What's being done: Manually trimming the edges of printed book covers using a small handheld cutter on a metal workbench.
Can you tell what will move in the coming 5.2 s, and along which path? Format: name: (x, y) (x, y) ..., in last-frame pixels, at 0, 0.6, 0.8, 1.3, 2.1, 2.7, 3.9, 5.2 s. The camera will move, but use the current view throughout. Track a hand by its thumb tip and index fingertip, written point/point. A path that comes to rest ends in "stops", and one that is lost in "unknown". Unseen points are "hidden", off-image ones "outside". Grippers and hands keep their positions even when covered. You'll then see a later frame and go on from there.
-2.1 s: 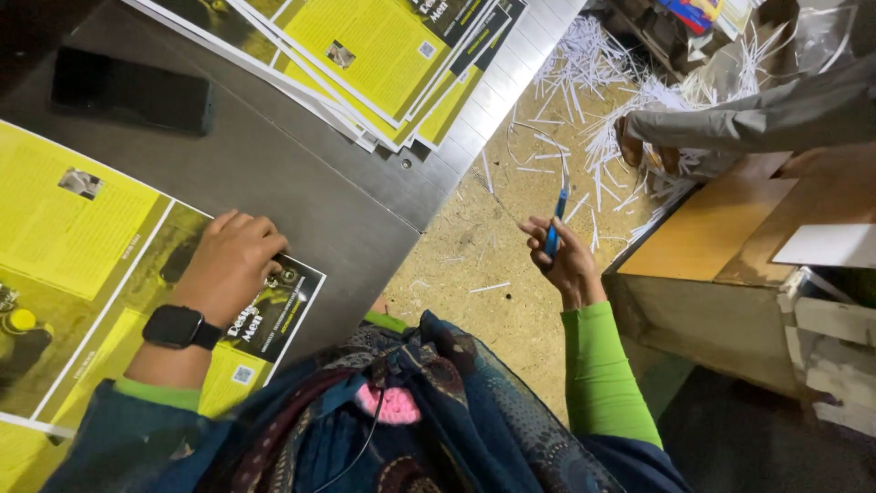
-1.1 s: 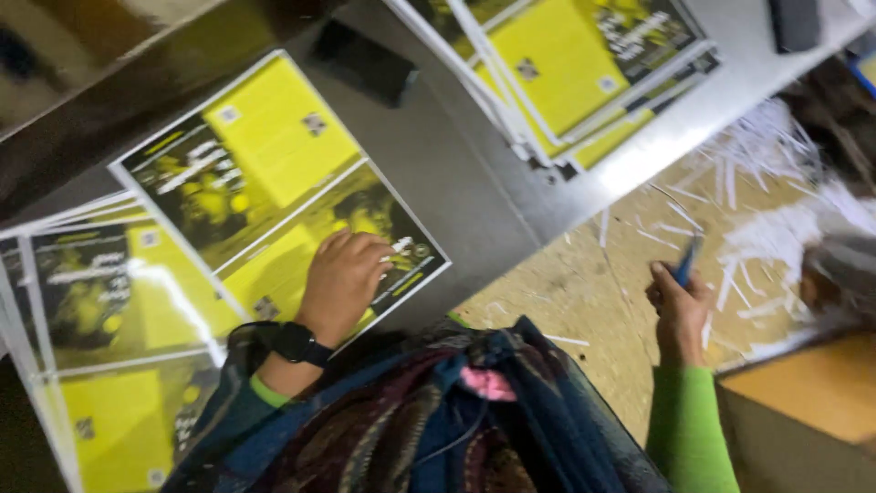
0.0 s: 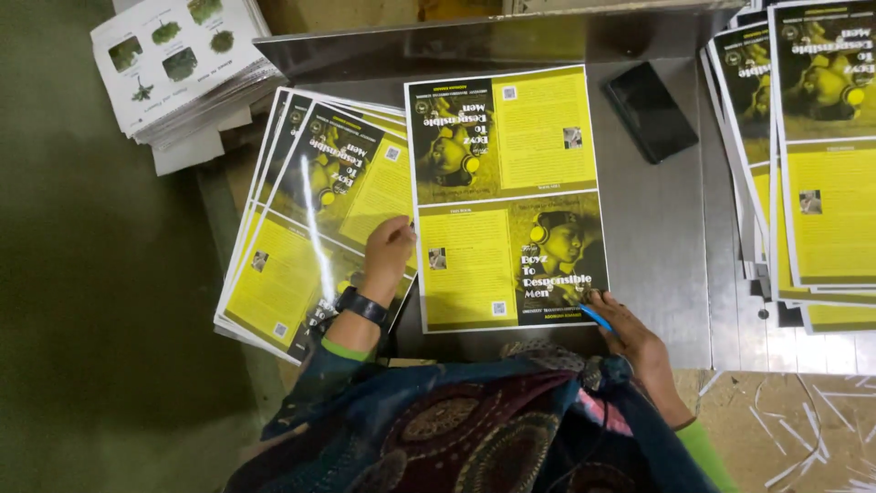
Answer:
blue handheld cutter: (595, 318) (596, 314) (609, 310) (702, 318) (688, 309) (706, 302) (799, 337) (819, 335)
yellow and black book cover sheet: (506, 200) (508, 201) (516, 199) (562, 144) (650, 134) (666, 114) (715, 105) (711, 112)
left hand: (408, 235)/(408, 219) (434, 285)/(433, 279) (434, 290)/(425, 261) (447, 296)/(434, 258) (515, 291)/(510, 254) (534, 271)/(531, 236) (560, 285)/(548, 246) (552, 285)/(540, 251)
right hand: (599, 337)/(589, 304) (600, 339)/(593, 303) (609, 327)/(604, 301) (649, 322)/(647, 301) (637, 305)/(637, 321) (653, 304)/(653, 302) (754, 319)/(748, 303) (751, 316)/(753, 325)

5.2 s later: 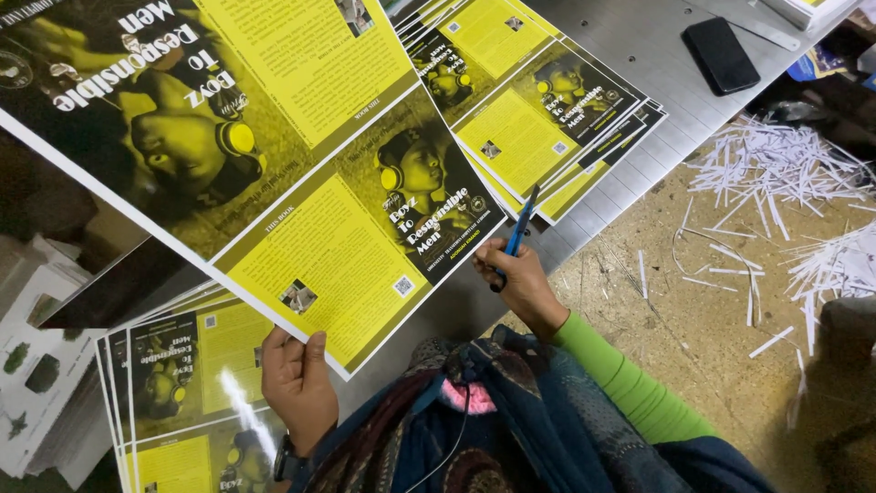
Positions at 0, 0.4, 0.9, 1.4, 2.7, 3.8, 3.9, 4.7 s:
blue handheld cutter: (517, 234) (528, 231) (526, 231) (529, 229) (523, 232) (584, 193) (605, 176) (644, 140)
yellow and black book cover sheet: (315, 173) (314, 171) (314, 173) (315, 173) (328, 172) (435, 142) (461, 128) (523, 90)
left hand: (320, 339)/(293, 324) (317, 338)/(291, 322) (315, 340)/(290, 324) (315, 341)/(290, 327) (321, 340)/(295, 322) (330, 342)/(324, 326) (313, 350)/(307, 340) (294, 394)/(264, 388)
right hand: (478, 253)/(482, 257) (492, 244)/(490, 246) (488, 244)/(491, 249) (494, 245)/(499, 246) (484, 254)/(494, 256) (547, 200)/(548, 205) (566, 184)/(571, 186) (608, 155)/(628, 151)

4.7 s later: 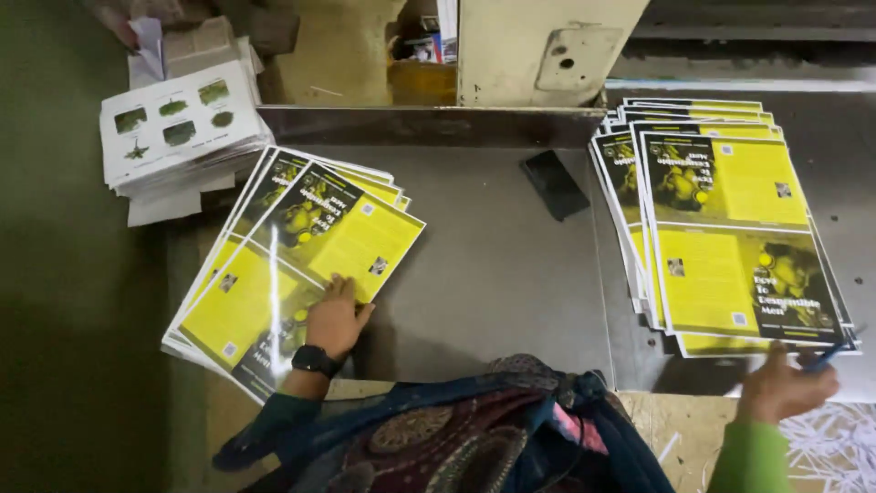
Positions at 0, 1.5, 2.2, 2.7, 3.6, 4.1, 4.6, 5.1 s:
blue handheld cutter: (825, 356) (696, 343) (721, 360) (682, 325) (553, 284) (500, 206) stops
yellow and black book cover sheet: (304, 271) (563, 254) (608, 260) (278, 157) (425, 189) (393, 163) (386, 171) (386, 178)
left hand: (370, 303)/(352, 279) (393, 271)/(394, 259) (430, 264)/(425, 246) (311, 168)/(254, 49) (478, 234)/(482, 207) (470, 236)/(482, 194) (472, 242)/(484, 197) (474, 246)/(485, 199)
right hand: (776, 341)/(800, 352) (645, 336)/(652, 337) (671, 345)/(678, 344) (642, 324)/(644, 319) (547, 302)/(555, 291) (500, 217)/(499, 200) (498, 213)/(495, 196) (503, 216)/(498, 204)

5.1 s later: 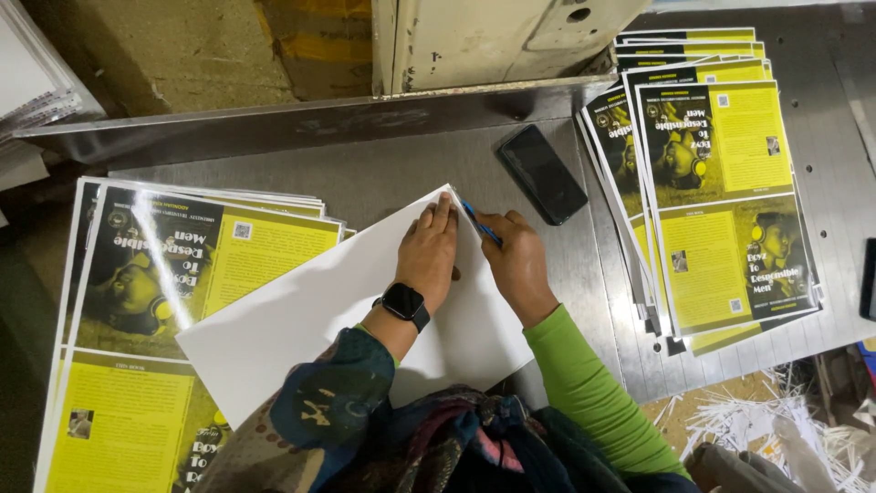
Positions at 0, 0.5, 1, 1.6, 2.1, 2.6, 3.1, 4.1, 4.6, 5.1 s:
blue handheld cutter: (483, 226) (496, 254) (521, 297) (547, 344) (565, 379) (589, 381) (546, 264) (572, 328) (689, 436) (701, 411)
yellow and black book cover sheet: (356, 319) (355, 317) (352, 318) (347, 327) (346, 328) (348, 332) (383, 355) (377, 327) (413, 308) (439, 293)
left hand: (449, 273)/(454, 210) (450, 275)/(453, 210) (453, 273)/(452, 209) (453, 272)/(450, 210) (452, 270)/(448, 210) (444, 258)/(431, 200) (455, 247)/(447, 237) (419, 188)/(407, 184) (344, 159)/(340, 163) (297, 122)/(288, 124)
right hand: (486, 239)/(477, 221) (506, 273)/(496, 252) (531, 313)/(520, 293) (557, 362)/(546, 342) (573, 398)/(563, 378) (593, 409)/(597, 384) (517, 278)/(528, 263) (551, 342)/(557, 341) (667, 446)/(679, 450) (671, 411)/(671, 393)

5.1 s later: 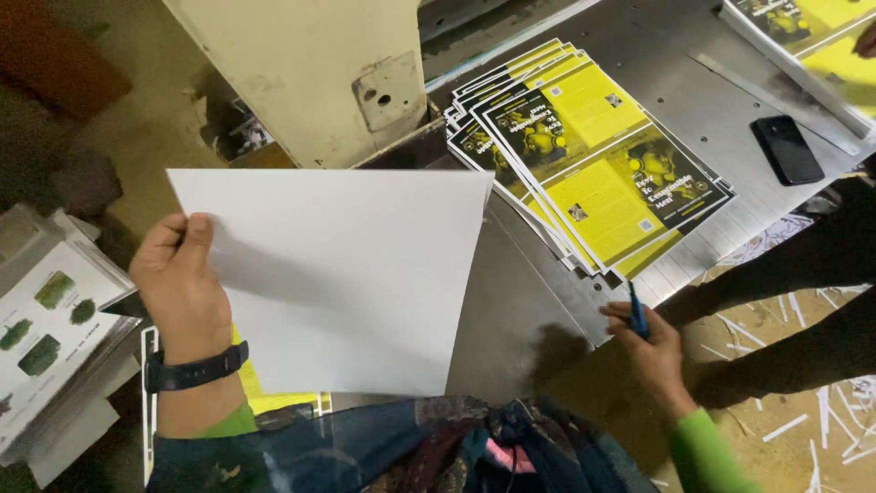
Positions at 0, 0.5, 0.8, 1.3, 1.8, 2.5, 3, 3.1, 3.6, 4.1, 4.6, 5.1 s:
blue handheld cutter: (638, 314) (515, 241) (493, 245) (504, 247) (521, 301) (517, 302) (515, 298) (515, 298) (513, 307) (516, 325) (513, 324) (505, 311)
yellow and black book cover sheet: (342, 288) (362, 276) (369, 288) (377, 275) (346, 276) (320, 272) (319, 271) (318, 271) (318, 271) (321, 274) (323, 276) (340, 270)
left hand: (203, 216)/(199, 218) (247, 368)/(245, 367) (270, 416)/(275, 388) (333, 376)/(322, 355) (306, 392)/(291, 372) (288, 393)/(269, 375) (287, 393)/(269, 377) (288, 393)/(270, 376) (284, 393)/(274, 396) (288, 394)/(274, 384) (288, 394)/(273, 426) (301, 389)/(289, 370)
right hand: (613, 325)/(610, 310) (482, 267)/(470, 251) (467, 273)/(460, 255) (478, 270)/(477, 249) (500, 321)/(493, 308) (494, 313)/(496, 313) (491, 313)/(493, 313) (491, 311)/(492, 310) (494, 324)/(486, 319) (496, 348)/(490, 342) (492, 346)/(491, 339) (485, 335)/(487, 325)

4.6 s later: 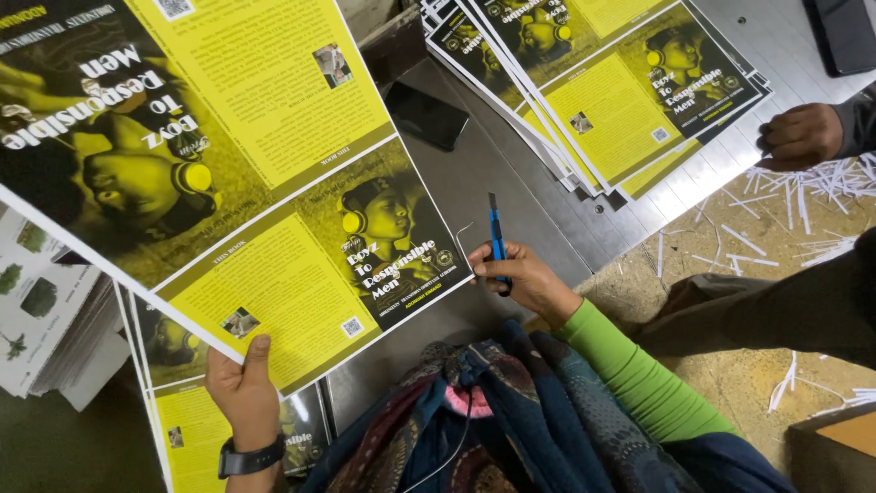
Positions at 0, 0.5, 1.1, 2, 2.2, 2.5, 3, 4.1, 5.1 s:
blue handheld cutter: (497, 244) (490, 230) (483, 222) (493, 206) (494, 202) (506, 204) (519, 204) (498, 192) (465, 223)
yellow and black book cover sheet: (278, 208) (299, 199) (321, 203) (360, 199) (366, 201) (380, 194) (402, 167) (366, 140) (338, 186)
left hand: (263, 334)/(252, 367) (276, 327)/(262, 309) (286, 318)/(275, 303) (309, 310)/(300, 291) (308, 315)/(300, 288) (305, 314)/(295, 283) (262, 329)/(300, 291) (329, 314)/(325, 304) (320, 322)/(313, 314)
right hand: (476, 269)/(473, 262) (469, 256)/(470, 245) (461, 240)/(466, 231) (468, 221)/(475, 212) (471, 227)/(485, 222) (480, 230)/(487, 219) (490, 228)/(498, 215) (464, 217)/(477, 204) (437, 247)/(453, 242)

